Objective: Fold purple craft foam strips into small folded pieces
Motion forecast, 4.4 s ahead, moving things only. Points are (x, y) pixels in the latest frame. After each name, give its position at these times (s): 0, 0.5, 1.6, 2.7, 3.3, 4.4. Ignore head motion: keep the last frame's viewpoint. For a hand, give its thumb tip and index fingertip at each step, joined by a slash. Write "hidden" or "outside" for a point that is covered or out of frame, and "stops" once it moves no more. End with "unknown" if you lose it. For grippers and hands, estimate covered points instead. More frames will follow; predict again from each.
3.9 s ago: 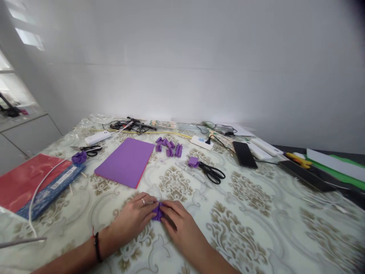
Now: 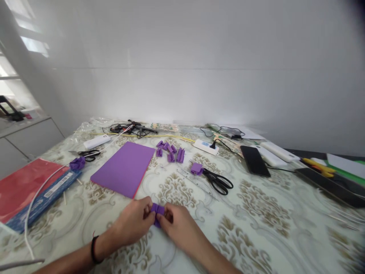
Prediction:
small purple folded craft strip: (157, 213) (161, 192) (160, 199) (159, 204) (159, 205) (161, 197)
left hand: (149, 212)/(149, 216) (149, 193)/(148, 196) (149, 195)/(147, 202) (150, 199)/(157, 195) (152, 203)/(159, 197) (157, 196)/(148, 205)
right hand: (160, 214)/(161, 221) (169, 194)/(171, 200) (166, 196)/(164, 191) (165, 203)/(158, 199) (165, 207)/(162, 210) (164, 197)/(171, 208)

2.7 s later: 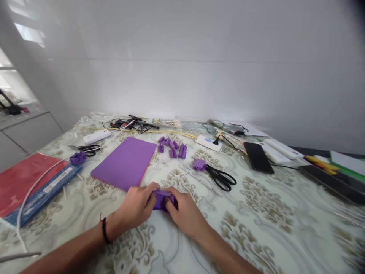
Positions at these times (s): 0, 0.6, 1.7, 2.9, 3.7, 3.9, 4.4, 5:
small purple folded craft strip: (161, 200) (161, 201) (163, 193) (161, 197) (163, 196) (163, 195) (162, 197) (162, 202)
left hand: (152, 195)/(159, 191) (154, 199)/(161, 192) (159, 191)/(150, 201) (162, 192)/(161, 188) (169, 199)/(164, 203) (168, 199)/(163, 202) (168, 199)/(162, 205) (168, 203)/(158, 210)
right hand: (168, 199)/(160, 195) (167, 202)/(165, 206) (167, 192)/(174, 204) (164, 193)/(166, 197) (165, 193)/(166, 187) (163, 193)/(163, 190) (164, 193)/(168, 200) (163, 197)/(170, 208)

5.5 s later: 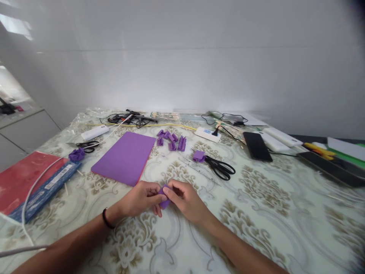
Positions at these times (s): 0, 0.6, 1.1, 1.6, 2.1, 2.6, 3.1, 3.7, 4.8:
small purple folded craft strip: (164, 197) (163, 196) (163, 191) (163, 189) (162, 189) (164, 198) (166, 197) (165, 194) (165, 186)
left hand: (169, 196)/(161, 203) (167, 197)/(159, 201) (166, 189)/(162, 196) (165, 185)/(161, 193) (167, 189)/(162, 195) (166, 193)/(162, 209) (167, 193)/(158, 206) (162, 183)/(154, 199) (164, 184)/(158, 197)
right hand: (163, 187)/(173, 199) (164, 186)/(171, 198) (163, 190)/(174, 198) (165, 186)/(176, 198) (164, 187)/(175, 199) (167, 191)/(173, 208) (166, 188)/(172, 206) (166, 187)/(178, 207) (162, 189)/(174, 213)

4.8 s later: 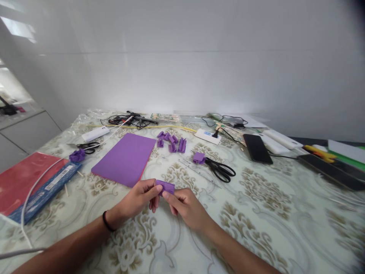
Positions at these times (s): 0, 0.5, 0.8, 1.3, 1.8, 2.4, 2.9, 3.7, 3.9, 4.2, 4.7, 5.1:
small purple folded craft strip: (165, 188) (165, 192) (165, 193) (167, 197) (165, 195) (165, 194) (162, 201) (160, 205) (159, 209) (162, 202) stops
left hand: (163, 185)/(158, 198) (162, 185)/(156, 204) (164, 186)/(156, 202) (166, 194)/(162, 204) (166, 192)/(161, 199) (164, 187)/(158, 197) (164, 189)/(157, 203) (164, 191)/(153, 203) (165, 194)/(154, 205) (162, 194)/(159, 202) (164, 193)/(160, 201) (165, 193)/(162, 202)
right hand: (161, 191)/(174, 215) (165, 190)/(169, 218) (166, 190)/(167, 217) (163, 192)/(165, 216) (163, 195)/(164, 210) (164, 192)/(167, 209) (161, 194)/(168, 214) (158, 204)/(171, 219) (158, 209)/(169, 221) (160, 204)/(167, 218) (160, 202)/(167, 216) (158, 203)/(164, 215)

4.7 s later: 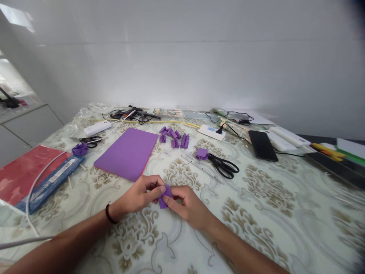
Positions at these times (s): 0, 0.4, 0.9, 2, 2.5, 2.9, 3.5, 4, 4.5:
small purple folded craft strip: (165, 196) (164, 196) (164, 194) (164, 183) (166, 184) (165, 180) stops
left hand: (166, 187)/(163, 195) (168, 187)/(164, 196) (168, 189)/(165, 196) (164, 181)/(158, 188) (166, 183)/(161, 188) (164, 182)/(158, 182) (162, 181)/(159, 181) (160, 185)/(152, 190) (153, 183)/(147, 186)
right hand: (163, 196)/(169, 209) (161, 196)/(166, 208) (162, 195)/(165, 208) (168, 185)/(177, 198) (167, 184)/(167, 184) (168, 184)/(171, 189) (167, 186)/(173, 195) (166, 187)/(172, 195) (172, 186)/(181, 192)

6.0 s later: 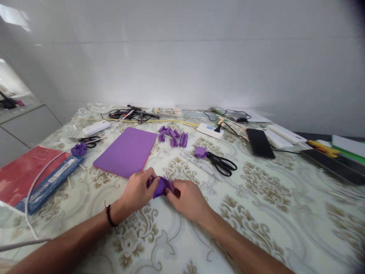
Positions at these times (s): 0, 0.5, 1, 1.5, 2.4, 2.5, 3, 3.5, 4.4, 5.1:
left hand: (157, 179)/(154, 184) (159, 179)/(155, 186) (158, 182)/(158, 184) (155, 181)/(164, 177) (156, 181)/(161, 181) (155, 181)/(160, 182) (157, 178)/(157, 173) (158, 175)/(157, 175) (159, 183)/(159, 187) (157, 188)/(160, 187)
right hand: (168, 189)/(176, 198) (171, 183)/(170, 182) (170, 188)/(168, 185) (171, 189)/(166, 187) (173, 185)/(167, 180) (173, 185)/(168, 180) (172, 179)/(170, 174) (170, 181)/(169, 174) (170, 183)/(166, 185) (168, 186)/(169, 189)

